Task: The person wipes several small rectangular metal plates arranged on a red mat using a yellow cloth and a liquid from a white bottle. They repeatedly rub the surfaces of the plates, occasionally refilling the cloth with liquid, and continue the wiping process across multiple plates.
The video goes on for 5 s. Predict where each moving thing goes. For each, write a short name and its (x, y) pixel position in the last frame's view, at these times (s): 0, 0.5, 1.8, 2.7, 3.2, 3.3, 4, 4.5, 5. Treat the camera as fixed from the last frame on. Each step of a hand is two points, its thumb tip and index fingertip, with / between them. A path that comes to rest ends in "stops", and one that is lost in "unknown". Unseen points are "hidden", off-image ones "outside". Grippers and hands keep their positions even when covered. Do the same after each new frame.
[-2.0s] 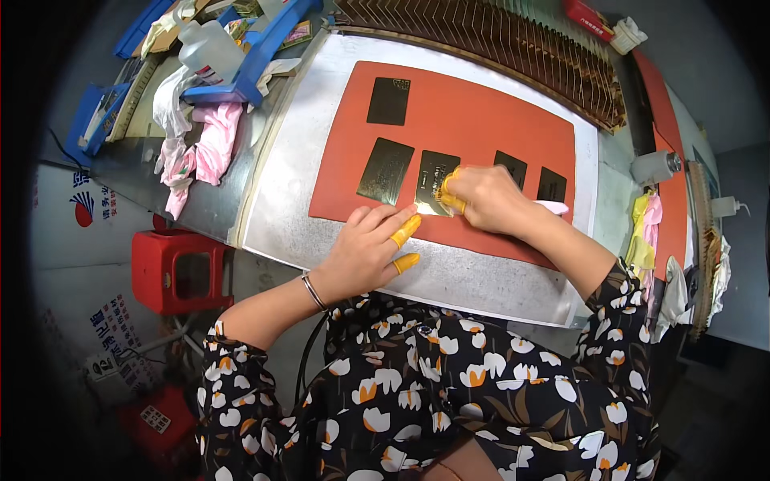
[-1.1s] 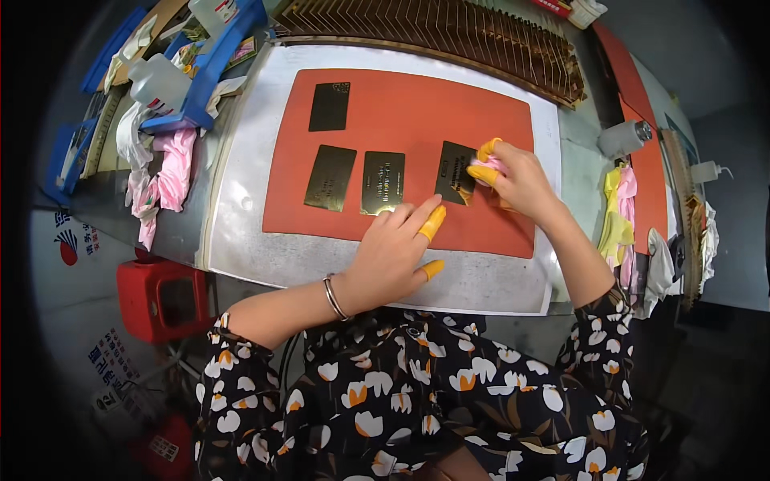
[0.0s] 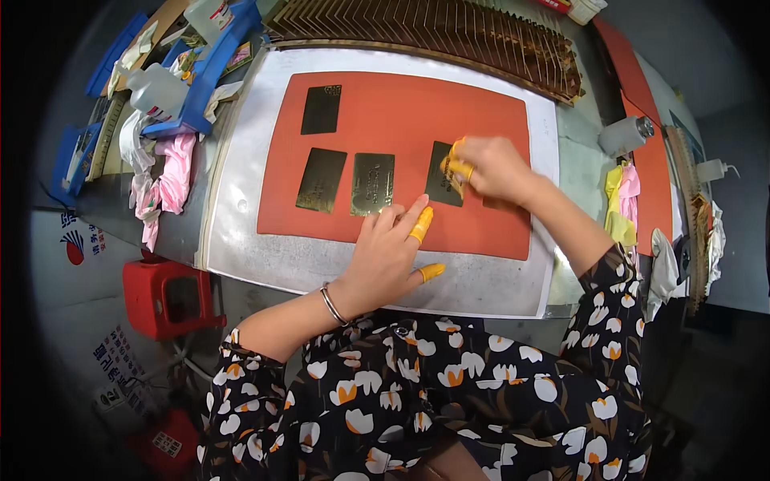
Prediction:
pink cloth wrapped around a round pad: (461, 165) (458, 177) (488, 188) (510, 159) (511, 198) (517, 166) (459, 258) (483, 241) (394, 112)
gold metal plate: (321, 180) (321, 180) (321, 180) (321, 180) (321, 180) (321, 180) (321, 180) (323, 182) (297, 194)
left hand: (432, 270)/(423, 217) (428, 269)/(420, 219) (474, 273)/(474, 223) (475, 273)/(475, 222) (470, 275)/(469, 223) (473, 276)/(472, 224) (393, 273)/(398, 220) (321, 217)/(322, 150) (326, 141)/(311, 75)
right hand: (456, 173)/(458, 163) (461, 185)/(457, 176) (485, 189)/(488, 184) (506, 164)/(509, 160) (513, 198)/(516, 191) (513, 170)/(515, 164) (443, 267)/(449, 259) (488, 216)/(475, 217) (395, 90)/(381, 89)

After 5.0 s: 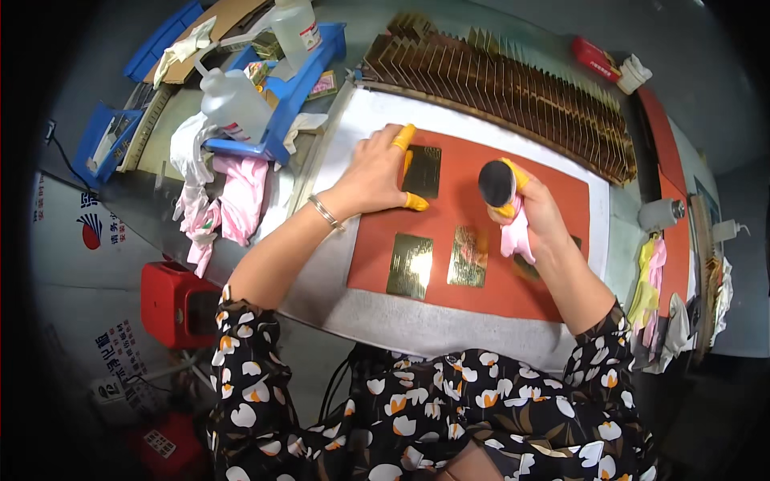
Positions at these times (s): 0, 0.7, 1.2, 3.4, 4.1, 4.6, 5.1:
pink cloth wrapped around a round pad: (502, 196) (579, 283) (568, 296) (558, 290) (553, 291) (576, 301) (603, 312)
gold metal plate: (410, 266) (410, 266) (410, 266) (408, 272) (423, 256) (410, 251) (410, 251)
left hand: (420, 202)/(412, 132) (436, 191)/(443, 131) (464, 295)/(479, 232) (401, 295)/(411, 229) (425, 293)/(426, 210) (501, 287)/(521, 213) (527, 283)/(554, 232)
right hand: (504, 174)/(495, 173) (591, 261)/(582, 267) (577, 279)/(571, 285) (570, 277)/(558, 275) (567, 277)/(552, 278) (590, 287)/(580, 284) (614, 300)/(606, 298)

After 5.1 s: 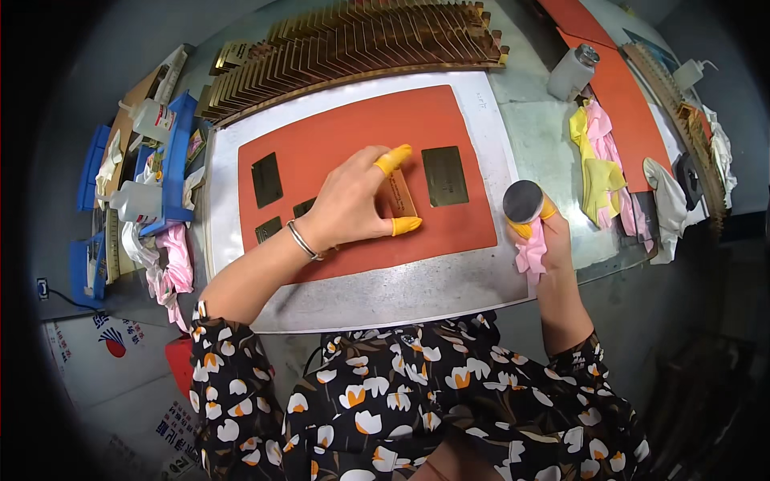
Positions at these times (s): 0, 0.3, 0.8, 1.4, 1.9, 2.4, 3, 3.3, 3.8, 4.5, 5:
pink cloth wrapped around a round pad: (526, 214) (532, 213) (519, 221) (502, 124) (596, 52) (456, 190) (439, 186) (443, 215) (471, 194) (447, 238) (435, 245)
gold metal plate: (399, 192) (376, 199) stops
left hand: (402, 221)/(403, 155) (378, 241)/(367, 163) (449, 223)/(438, 156) (284, 279)/(276, 261) (376, 296)/(376, 265) (439, 282)/(432, 233) (438, 287)/(433, 238) (431, 293)/(429, 251) (252, 210)/(235, 183) (284, 200)/(260, 148) (284, 185)/(269, 147)
right hand: (536, 194)/(521, 196) (540, 198)/(526, 197) (527, 202)/(517, 197) (491, 124)/(489, 124) (597, 52)/(598, 47) (452, 195)/(456, 182) (442, 189)/(438, 186) (445, 219)/(449, 217) (470, 194)/(469, 192) (438, 241)/(439, 238) (440, 219)/(426, 224)

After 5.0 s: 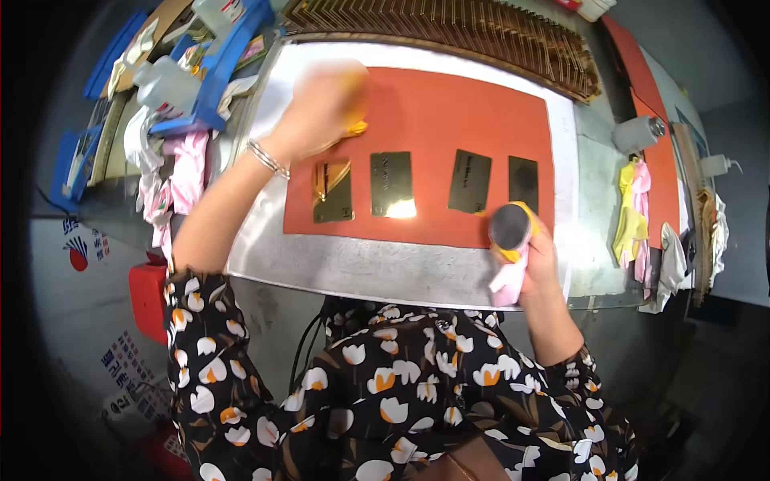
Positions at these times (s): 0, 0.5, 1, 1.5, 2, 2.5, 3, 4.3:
pink cloth wrapped around a round pad: (510, 238) (478, 259) (547, 280) (558, 264) (565, 257) (533, 206) (533, 183) (581, 240)
gold metal plate: (523, 183) (523, 183) (522, 192) (523, 186) (519, 192) (511, 190) (511, 190) (525, 202)
left hand: (364, 125)/(363, 79) (469, 267)/(478, 207) (515, 216)/(515, 163) (521, 216)/(535, 150) (514, 214)/(539, 155) (488, 272)/(507, 225) (485, 271)/(501, 228) (514, 222)/(541, 171)
right hand: (520, 217)/(510, 217) (489, 234)/(473, 229) (557, 255)/(548, 258) (571, 243)/(561, 244) (577, 232)/(568, 232) (540, 205)/(539, 200) (537, 191)/(534, 185) (590, 220)/(583, 218)

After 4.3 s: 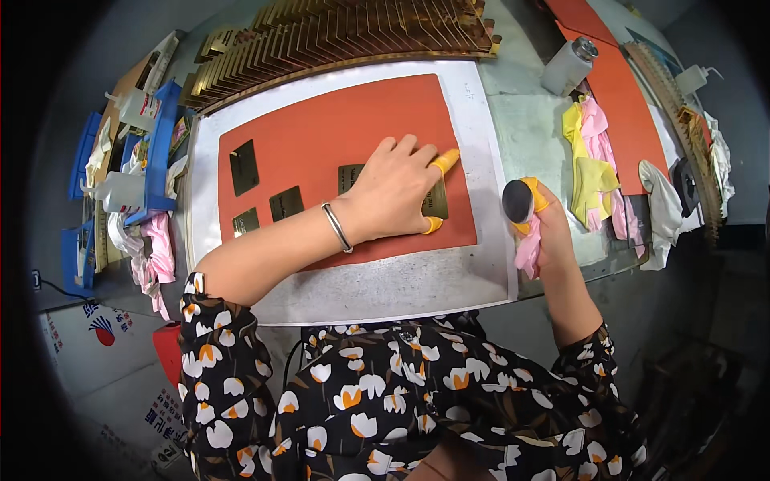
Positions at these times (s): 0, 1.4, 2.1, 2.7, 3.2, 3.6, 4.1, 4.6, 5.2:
pink cloth wrapped around a round pad: (521, 214) (343, 209) (329, 176) (330, 175) (336, 181) (336, 175) (324, 168) (328, 189) (327, 208)
gold metal plate: (436, 192) hidden (410, 199) stops
left hand: (428, 218)/(442, 153) (326, 217)/(336, 198) (293, 156)/(319, 158) (293, 150)/(319, 153) (307, 157)/(320, 164) (305, 140)/(326, 144) (308, 195)/(256, 113) (328, 195)/(335, 162) (341, 213)/(361, 215)
right hand: (526, 188)/(516, 188) (352, 173)/(350, 195) (333, 140)/(331, 158) (334, 132)/(342, 137) (323, 135)/(339, 143) (352, 145)/(363, 141) (337, 154)/(348, 169) (342, 169)/(354, 171) (319, 221)/(297, 171)

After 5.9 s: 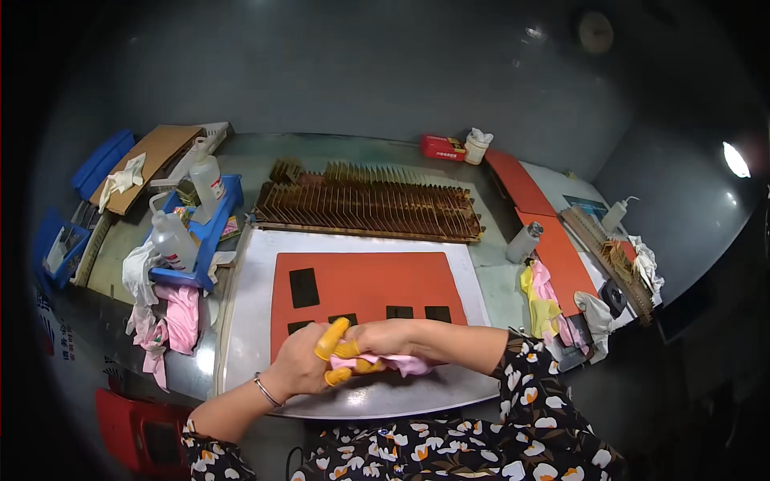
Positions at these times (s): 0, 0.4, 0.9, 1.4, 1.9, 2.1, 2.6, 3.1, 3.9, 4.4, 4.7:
pink cloth wrapped around a round pad: (355, 362) (249, 331) (206, 207) (190, 208) (190, 205) (189, 207) (230, 203) (310, 274) (306, 309) (313, 284) (321, 302)
left hand: (351, 367)/(340, 322) (236, 314)/(254, 295) (179, 253)/(147, 239) (190, 247)/(170, 239) (189, 246)/(170, 239) (188, 247)/(170, 240) (184, 248)/(167, 242) (280, 341)/(273, 310) stops
right hand: (331, 352)/(343, 368) (250, 333)/(247, 316) (200, 188)/(197, 194) (188, 195)/(179, 189) (188, 193)/(179, 188) (187, 193)/(178, 188) (221, 184)/(215, 194) (307, 276)/(309, 272) (305, 291)/(304, 289) (315, 291)/(319, 287) (323, 300)/(324, 296)

